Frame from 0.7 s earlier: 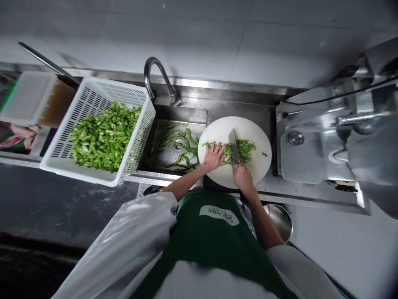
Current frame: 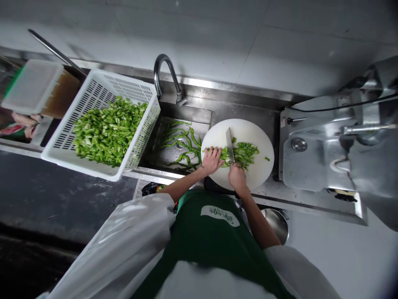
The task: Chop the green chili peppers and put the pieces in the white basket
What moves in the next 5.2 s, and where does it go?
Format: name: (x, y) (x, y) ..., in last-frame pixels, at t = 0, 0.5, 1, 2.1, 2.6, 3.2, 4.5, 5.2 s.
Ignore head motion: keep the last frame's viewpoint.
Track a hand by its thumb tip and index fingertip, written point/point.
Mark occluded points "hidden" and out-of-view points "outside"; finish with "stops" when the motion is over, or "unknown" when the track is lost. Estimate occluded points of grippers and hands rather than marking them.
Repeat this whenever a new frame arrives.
steel cleaver: (230, 146) (224, 147) (218, 149) (218, 149) (210, 152) (276, 160) (250, 161) (212, 149)
bunch of sliced green chili peppers: (236, 154) (237, 154) (238, 154) (238, 154) (238, 154) (238, 154) (241, 152) (159, 127)
left hand: (224, 159)/(221, 148) (220, 161)/(219, 154) (214, 161)/(214, 155) (213, 161)/(214, 158) (210, 164)/(211, 160) (231, 168)/(227, 146) (253, 173)/(252, 159) (169, 137)/(158, 123)
right hand: (234, 167)/(234, 168) (229, 168)/(229, 168) (224, 170)/(225, 170) (225, 170)/(226, 170) (219, 170)/(220, 170) (274, 180)/(275, 181) (238, 178)/(239, 187) unknown

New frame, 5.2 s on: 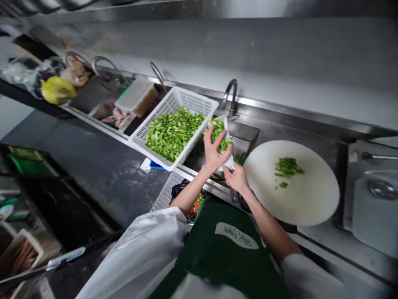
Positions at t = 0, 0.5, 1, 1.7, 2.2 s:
steel cleaver: (266, 166) (236, 147) (351, 242) (324, 205) (316, 186)
bunch of sliced green chili peppers: (219, 135) (173, 134) hidden hidden hidden
left hand: (230, 145)/(224, 132) (181, 131)/(181, 130) (275, 181)/(273, 184) (223, 156)/(224, 154) (291, 185)/(299, 165)

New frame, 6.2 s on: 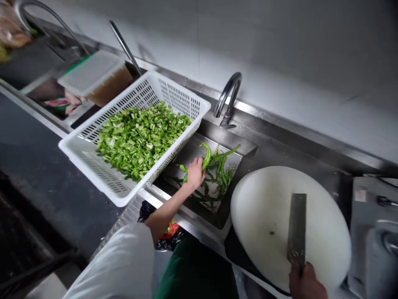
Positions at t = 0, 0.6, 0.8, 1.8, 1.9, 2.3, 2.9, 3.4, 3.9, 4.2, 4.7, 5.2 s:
steel cleaver: (297, 228) (345, 270) (342, 269) (341, 266) (341, 265) (339, 263) (343, 265) (370, 293) (363, 282) (360, 278) (362, 279) (343, 286)
bunch of long green chili peppers: (208, 160) (300, 215) (296, 222) (283, 239) (281, 241) (311, 274) (292, 213) (308, 243) (299, 227) (303, 228) (299, 231) (292, 230)
left hand: (204, 170)/(205, 162) (290, 221)/(284, 198) (279, 231)/(276, 207) unknown
right hand: (294, 261)/(293, 270) outside outside outside outside/(329, 297) outside/(328, 297) outside/(331, 297) outside outside outside outside outside

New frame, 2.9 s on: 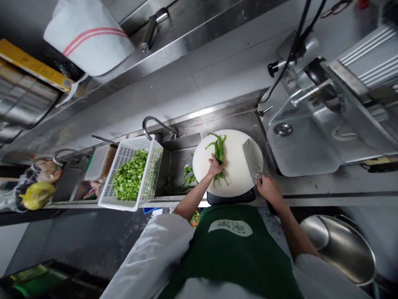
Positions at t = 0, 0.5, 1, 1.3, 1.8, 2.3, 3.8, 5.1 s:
steel cleaver: (252, 160) (267, 164) (262, 161) (260, 160) (260, 160) (245, 169) (234, 148) (286, 181)
bunch of long green chili peppers: (218, 154) (228, 163) (225, 159) (226, 158) (224, 161) (221, 163) (224, 159) (219, 163)
left hand: (223, 164)/(213, 155) (225, 168)/(234, 155) (218, 159)/(217, 155) (225, 151)/(225, 148) (233, 167)/(234, 164) (235, 163)/(234, 163) (228, 158)/(229, 156) (246, 154)/(248, 151)
right hand: (258, 179)/(259, 181) (272, 182)/(273, 184) (267, 181)/(268, 183) (265, 181)/(266, 182) (265, 181)/(265, 182) (251, 195)/(251, 196) (247, 163)/(248, 163) (288, 206)/(287, 211)

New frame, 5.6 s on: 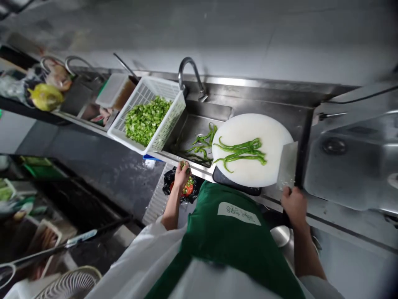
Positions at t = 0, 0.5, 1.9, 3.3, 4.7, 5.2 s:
steel cleaver: (288, 165) (281, 165) (283, 166) (254, 177) (255, 177) (252, 174)
waste bin with black liner: (184, 185) (174, 186) (190, 185) stops
left hand: (188, 162)/(185, 166) (171, 175)/(168, 175) (234, 165)/(235, 166) (241, 171)/(241, 170) stops
right hand: (283, 189)/(283, 191) (281, 187)/(283, 189) (282, 189)/(282, 191) (278, 202)/(281, 207) (272, 203)/(272, 207) (267, 198)/(268, 201)

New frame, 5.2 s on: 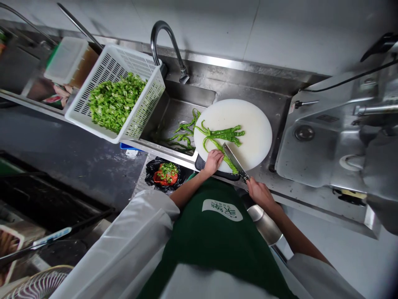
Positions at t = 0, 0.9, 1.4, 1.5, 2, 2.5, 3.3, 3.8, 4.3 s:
steel cleaver: (234, 160) (262, 166) (268, 165) (266, 164) (261, 163) (260, 162) (260, 151) (255, 145) (254, 142)
single long green chili pepper: (224, 154) (223, 156) (223, 156) (223, 156) (223, 156) (238, 149) (227, 143) (224, 147) (220, 152)
left hand: (224, 156)/(225, 156) (237, 156)/(236, 154) (233, 151)/(234, 152) (217, 151)/(217, 151) (179, 165)/(182, 162) (234, 149)/(239, 147) (231, 145)/(234, 134) (227, 151)/(232, 142) (224, 156)/(230, 155)
right hand: (247, 182)/(248, 185) (270, 191)/(269, 196) (272, 188)/(270, 192) (270, 187)/(269, 191) (266, 183)/(266, 187) (260, 183)/(259, 187) (257, 174)/(255, 177) (253, 166)/(252, 167) (248, 165)/(248, 166)

